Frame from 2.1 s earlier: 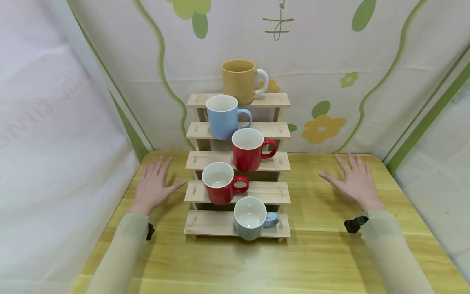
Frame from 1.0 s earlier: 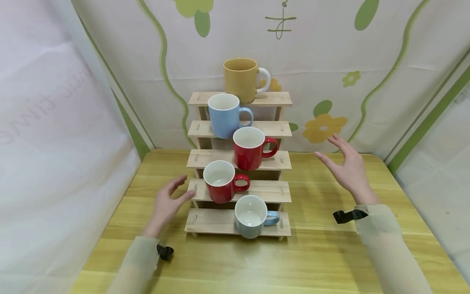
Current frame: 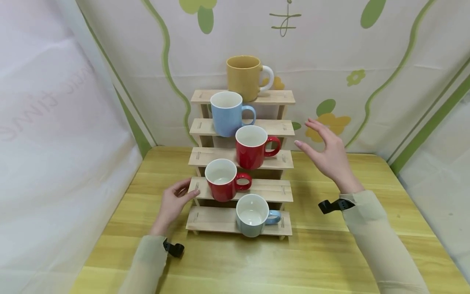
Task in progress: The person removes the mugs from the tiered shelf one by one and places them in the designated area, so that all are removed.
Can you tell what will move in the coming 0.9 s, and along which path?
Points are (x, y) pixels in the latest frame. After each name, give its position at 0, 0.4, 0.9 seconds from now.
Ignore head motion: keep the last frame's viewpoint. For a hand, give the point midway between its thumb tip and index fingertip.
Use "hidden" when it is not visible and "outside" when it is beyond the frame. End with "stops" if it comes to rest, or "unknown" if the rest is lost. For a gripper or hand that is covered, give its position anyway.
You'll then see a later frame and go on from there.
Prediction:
right hand: (302, 133) (293, 107) (284, 82)

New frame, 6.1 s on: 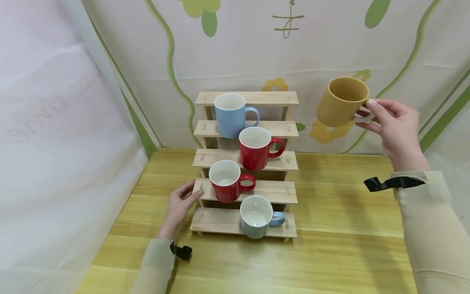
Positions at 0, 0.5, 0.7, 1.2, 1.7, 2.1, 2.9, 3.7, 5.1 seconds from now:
yellow mug with white handle: (343, 101) (342, 116) (338, 122) (326, 137) (314, 155) (311, 157) (307, 157) stops
right hand: (370, 102) (367, 118) (362, 124) (347, 142) (331, 157) (325, 160) (319, 162) (319, 168) (319, 126)

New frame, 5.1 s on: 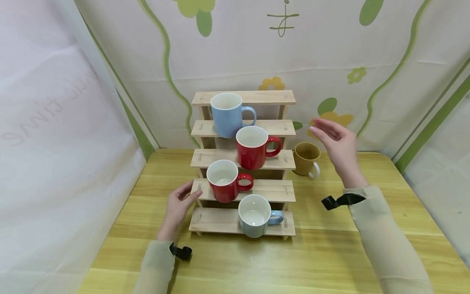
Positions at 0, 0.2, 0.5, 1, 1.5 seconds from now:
right hand: (316, 125) (305, 121) (293, 115) (272, 111) (256, 108)

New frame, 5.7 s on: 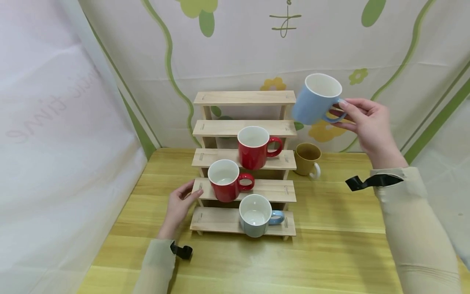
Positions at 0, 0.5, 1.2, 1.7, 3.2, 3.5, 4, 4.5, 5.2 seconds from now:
light blue mug: (317, 99) (338, 110) (352, 120) (349, 132) (333, 159) stops
right hand: (342, 102) (362, 114) (376, 127) (371, 140) (346, 168) (344, 167) (342, 169) (350, 164) (355, 144)

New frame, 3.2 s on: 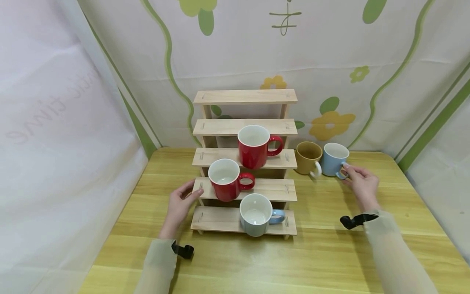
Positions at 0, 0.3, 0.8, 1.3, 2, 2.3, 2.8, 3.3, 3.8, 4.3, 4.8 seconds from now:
right hand: (348, 166) (345, 166) (343, 167) (351, 163) (356, 143) (342, 142) (326, 144) (323, 146) (319, 148) (307, 143) (294, 137)

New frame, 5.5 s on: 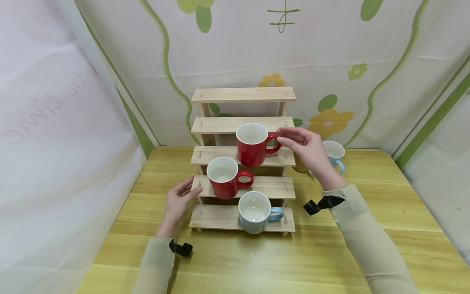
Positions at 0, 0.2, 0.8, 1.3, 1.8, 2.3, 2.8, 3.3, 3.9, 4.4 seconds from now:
red mug: (252, 145) (252, 145) (252, 145) (252, 145) (252, 144) (255, 143) (259, 144) (277, 144) (294, 146) (309, 146)
right hand: (280, 133) (278, 134) (272, 136) (270, 136) (271, 137) (276, 140) (279, 143) (299, 145) (318, 147) (335, 148)

